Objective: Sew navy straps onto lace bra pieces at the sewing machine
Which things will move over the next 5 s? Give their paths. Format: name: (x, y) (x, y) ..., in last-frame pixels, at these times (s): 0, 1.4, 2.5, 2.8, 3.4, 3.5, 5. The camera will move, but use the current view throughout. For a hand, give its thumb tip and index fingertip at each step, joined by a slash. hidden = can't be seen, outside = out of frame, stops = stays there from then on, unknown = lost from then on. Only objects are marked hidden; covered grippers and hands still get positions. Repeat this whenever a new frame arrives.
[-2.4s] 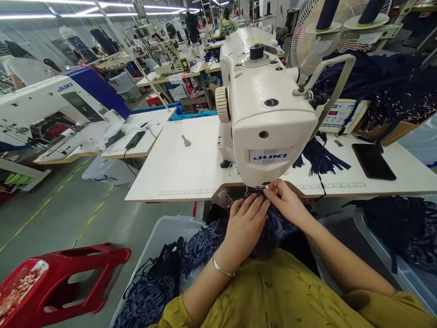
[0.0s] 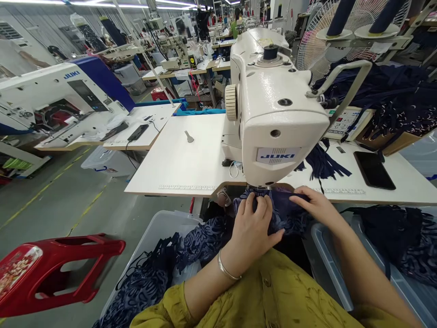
navy lace bra piece: (277, 211) (259, 212) (261, 211) (260, 212) (264, 212) (264, 212) (263, 225)
left hand: (282, 229)/(271, 198) (252, 211)/(263, 200) (252, 210)/(263, 196) (253, 210)/(263, 197) (249, 208)/(260, 197) (249, 209)/(260, 197) (183, 232)/(179, 242)
right hand: (291, 197)/(294, 198) (272, 195)/(264, 184) (269, 188)/(268, 197) (269, 188)/(268, 198) (270, 189)/(260, 191) (271, 189)/(260, 189) (373, 175)/(405, 160)

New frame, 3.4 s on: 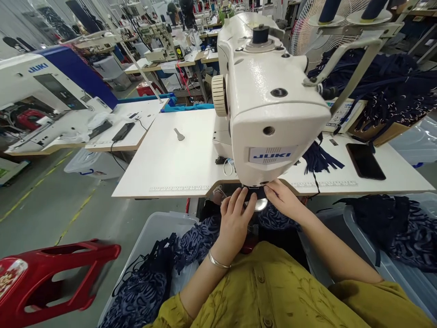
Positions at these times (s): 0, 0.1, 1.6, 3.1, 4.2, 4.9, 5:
navy lace bra piece: (259, 211) (260, 212) (259, 225) (247, 239) (245, 241) (244, 244) (242, 240)
navy strap: hidden hidden (354, 180) (251, 215) (258, 218) (259, 229) (260, 230)
left hand: (244, 208)/(255, 196) (245, 209)/(256, 196) (175, 238)/(172, 248) (246, 212)/(246, 220) (252, 224)/(253, 218) (256, 229)/(255, 232) (255, 228)/(254, 226)
right hand: (265, 187)/(255, 189) (266, 187)/(255, 187) (367, 169)/(398, 152) (263, 218)/(255, 213) (262, 219)/(249, 208) (265, 233)/(257, 226) (270, 231)/(261, 230)

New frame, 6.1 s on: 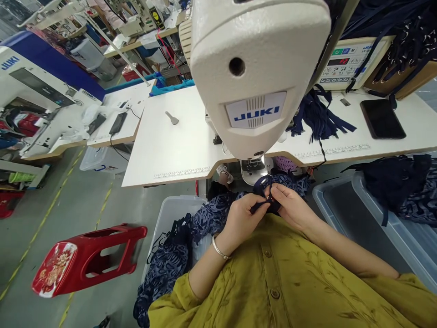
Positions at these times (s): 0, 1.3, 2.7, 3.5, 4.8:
navy lace bra piece: (242, 205) (241, 203) (258, 188) (258, 189) (254, 188)
navy strap: (264, 187) (288, 195) (261, 166) (261, 165) hidden
left hand: (267, 205)/(267, 204) (265, 207)/(265, 205) (261, 184)/(261, 170) (261, 182)/(261, 166) (251, 186)/(238, 170)
right hand: (271, 188)/(267, 195) (271, 206)/(273, 208) (259, 150)/(256, 152) (257, 148)/(253, 145) (260, 150)/(262, 153)

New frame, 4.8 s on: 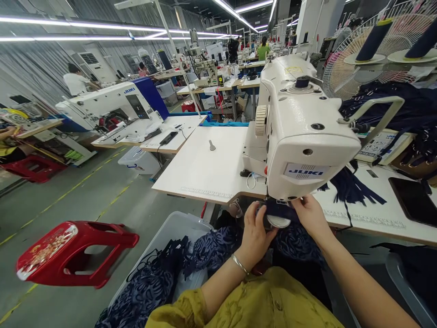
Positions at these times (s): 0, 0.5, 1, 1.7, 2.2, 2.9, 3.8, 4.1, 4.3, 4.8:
navy lace bra piece: (277, 228) (288, 255) (238, 236) (293, 248) (293, 247) (286, 241) (283, 224) (286, 229) stops
left hand: (273, 226)/(264, 205) (280, 259)/(279, 246) (198, 232)/(198, 222) (268, 248)/(273, 261) (266, 238)/(269, 240) (248, 214)/(255, 218) (277, 221)/(272, 221) (285, 235)/(286, 215) (282, 233)/(287, 215) (282, 230)/(285, 211)

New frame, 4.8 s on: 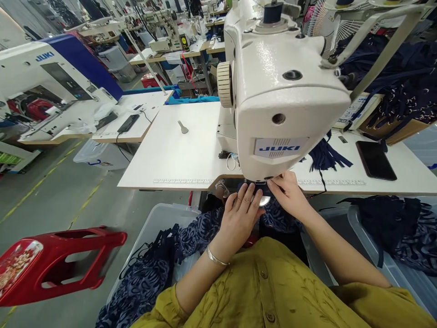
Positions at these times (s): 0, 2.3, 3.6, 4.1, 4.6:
navy lace bra piece: (263, 210) (171, 274) outside (144, 285) (144, 285)
left hand: (261, 210)/(263, 191) (215, 246)/(211, 241) (159, 317)/(150, 316) (187, 241)/(190, 243) unknown

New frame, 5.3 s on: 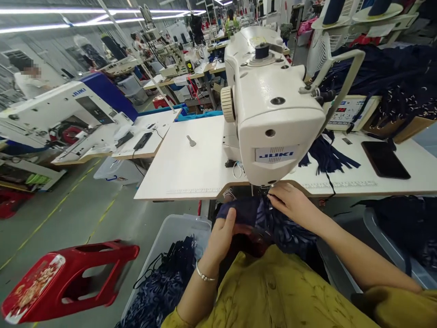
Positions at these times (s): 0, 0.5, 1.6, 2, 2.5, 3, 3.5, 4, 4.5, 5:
navy lace bra piece: (273, 223) (284, 229) (284, 225) (284, 223) (285, 223) (291, 220) (291, 222) (293, 226) stops
left hand: (240, 214)/(249, 220) (269, 217)/(258, 239) (262, 216)/(268, 196) (260, 215)/(268, 196) (259, 214)/(266, 196) (253, 211)/(267, 195) (254, 213)/(267, 199) (282, 248)/(276, 200) (273, 210)/(268, 200) (281, 211)/(273, 196)
right hand: (271, 197)/(269, 201) (271, 198)/(272, 203) (273, 183)/(272, 178) (274, 184)/(271, 177) (273, 183)/(272, 182) (313, 161)/(311, 164) (331, 154)/(331, 155) (342, 166)/(344, 165) (334, 168)/(337, 170) (335, 174)/(335, 174)

